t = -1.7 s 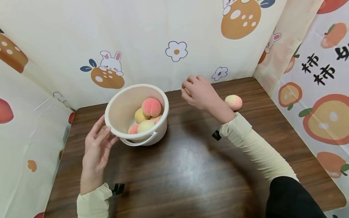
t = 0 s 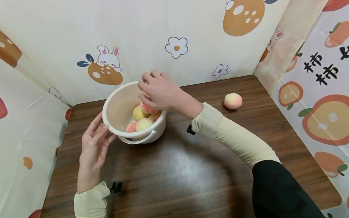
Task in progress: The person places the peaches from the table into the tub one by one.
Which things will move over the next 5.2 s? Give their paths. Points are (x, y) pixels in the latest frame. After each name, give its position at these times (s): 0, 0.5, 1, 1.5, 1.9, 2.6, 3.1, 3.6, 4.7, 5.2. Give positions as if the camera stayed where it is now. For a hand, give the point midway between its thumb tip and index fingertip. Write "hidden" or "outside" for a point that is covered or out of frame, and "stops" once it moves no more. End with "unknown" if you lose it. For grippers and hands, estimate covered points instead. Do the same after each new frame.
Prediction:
pink and yellow peach: hidden (135, 105) (128, 113) (128, 117) (128, 118) (128, 117) stops
right hand: (141, 93) (130, 102) (120, 113) (122, 121) (122, 122) (121, 119) (118, 112) (131, 99) (177, 95) (195, 94)

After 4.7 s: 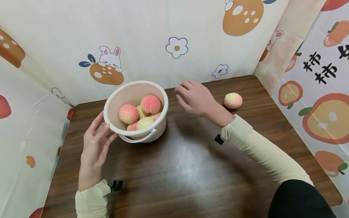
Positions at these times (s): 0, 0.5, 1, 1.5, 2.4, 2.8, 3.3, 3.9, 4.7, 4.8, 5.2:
pale yellow and pink peach: (233, 101) (233, 101) (233, 101) (231, 100) (229, 99) (227, 100) (218, 101) (195, 95) (169, 86) (164, 87) (146, 96)
right hand: (177, 95) (195, 94) (210, 94) (221, 94) (226, 96) (224, 98) (215, 98) (192, 93) (164, 87) (160, 88) (140, 97)

